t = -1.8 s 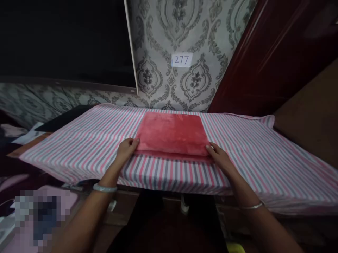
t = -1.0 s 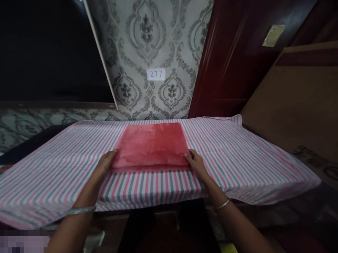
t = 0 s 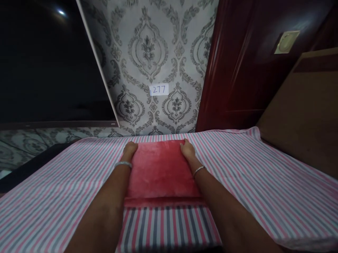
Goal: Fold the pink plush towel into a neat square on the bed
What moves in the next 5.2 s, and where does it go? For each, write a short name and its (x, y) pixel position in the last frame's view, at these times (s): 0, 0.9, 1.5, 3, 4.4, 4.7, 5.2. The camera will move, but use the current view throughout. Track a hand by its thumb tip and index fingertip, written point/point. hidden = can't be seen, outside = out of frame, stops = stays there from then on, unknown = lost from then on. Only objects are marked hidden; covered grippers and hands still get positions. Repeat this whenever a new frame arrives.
right hand: (182, 144)/(185, 140) (178, 141)/(181, 137) (168, 150)/(169, 145) (181, 144)/(180, 137) (184, 137)/(183, 134) stops

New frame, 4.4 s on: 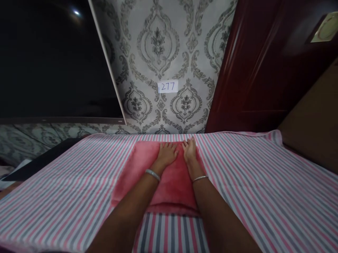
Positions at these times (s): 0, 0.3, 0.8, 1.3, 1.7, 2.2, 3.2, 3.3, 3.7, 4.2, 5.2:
left hand: (177, 149)/(177, 143) (176, 149)/(174, 144) (147, 148)/(144, 144) (156, 151)/(151, 143) (179, 186)/(176, 169) (144, 186)/(141, 171) (130, 200)/(130, 180) (128, 200)/(130, 180) (122, 202)/(129, 180) (120, 202)/(127, 181) (123, 199)/(128, 180)

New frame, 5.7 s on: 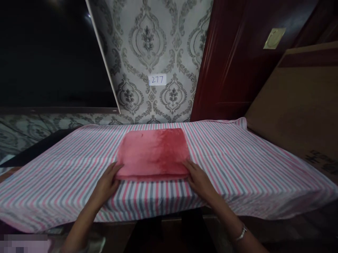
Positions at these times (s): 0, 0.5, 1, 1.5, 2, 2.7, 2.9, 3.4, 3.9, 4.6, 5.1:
left hand: (116, 177)/(121, 164) (154, 154)/(152, 144) unknown
right hand: (192, 175)/(182, 160) (169, 148)/(170, 138) (169, 153)/(168, 144) (169, 154)/(168, 145) (165, 130)/(166, 123) (165, 134)/(167, 132) (165, 133)/(167, 132) (167, 132)/(168, 129) (171, 148)/(170, 141) stops

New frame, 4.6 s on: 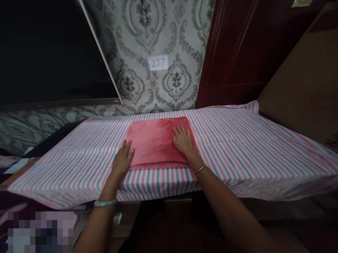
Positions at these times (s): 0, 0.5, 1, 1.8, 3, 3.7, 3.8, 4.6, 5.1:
left hand: (132, 150)/(130, 142) (128, 151)/(127, 144) (127, 150)/(127, 144) (128, 150)/(127, 144) (179, 126)/(183, 126) (178, 123)/(178, 122) (178, 123)/(178, 121) (180, 127)/(183, 121) (181, 127)/(184, 121)
right hand: (175, 136)/(174, 129) (174, 135)/(172, 128) (173, 135)/(171, 128) (182, 123)/(181, 118) (189, 127)/(184, 126) (187, 126)/(184, 128) (185, 126)/(183, 129) (182, 132)/(182, 133) (187, 146)/(182, 142)

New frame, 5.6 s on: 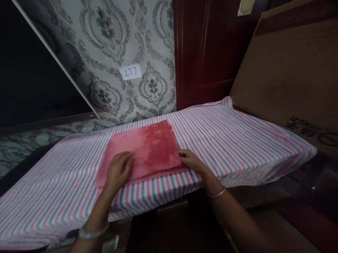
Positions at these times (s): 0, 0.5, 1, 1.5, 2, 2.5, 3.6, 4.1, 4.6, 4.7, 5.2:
pink plush towel: (142, 152) (140, 154) (139, 154) (140, 154) (140, 155) (141, 154) (144, 160) (150, 162) (146, 162) stops
left hand: (131, 161)/(133, 156) (103, 179)/(99, 176) (103, 180)/(101, 180) (99, 181)/(99, 184) (100, 181)/(100, 185) unknown
right hand: (173, 159)/(171, 158) (174, 163)/(171, 161) (176, 165)/(173, 167) (180, 161)/(177, 158) (177, 162)/(176, 159) (175, 149)/(170, 150) (165, 127)/(161, 128) (169, 125)/(167, 127) (166, 125)/(164, 123) (166, 124)/(163, 123) (168, 125)/(165, 125)

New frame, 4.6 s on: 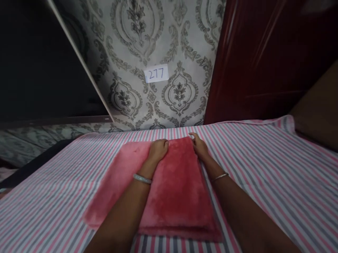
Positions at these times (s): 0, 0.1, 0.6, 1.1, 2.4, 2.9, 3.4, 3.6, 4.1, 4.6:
pink plush towel: (157, 185) (157, 184) (156, 182) (161, 183) (161, 178) (155, 180) (153, 182) (151, 181) (151, 184) (151, 185)
left hand: (167, 142)/(169, 143) (167, 142)/(169, 142) (174, 146)/(176, 141) (173, 147)/(173, 140) (141, 162)/(141, 151) (135, 194)/(139, 174) (142, 198)/(144, 178) (178, 220)/(181, 194) (162, 184)/(161, 177) (161, 184)/(160, 178)
right hand: (190, 141)/(187, 137) (190, 140)/(186, 137) (192, 140)/(187, 140) (196, 138)/(196, 131) (176, 157)/(179, 146) (176, 202)/(174, 178) (202, 191)/(193, 178) (215, 182)/(205, 174) (208, 183)/(203, 173) (206, 185)/(204, 172)

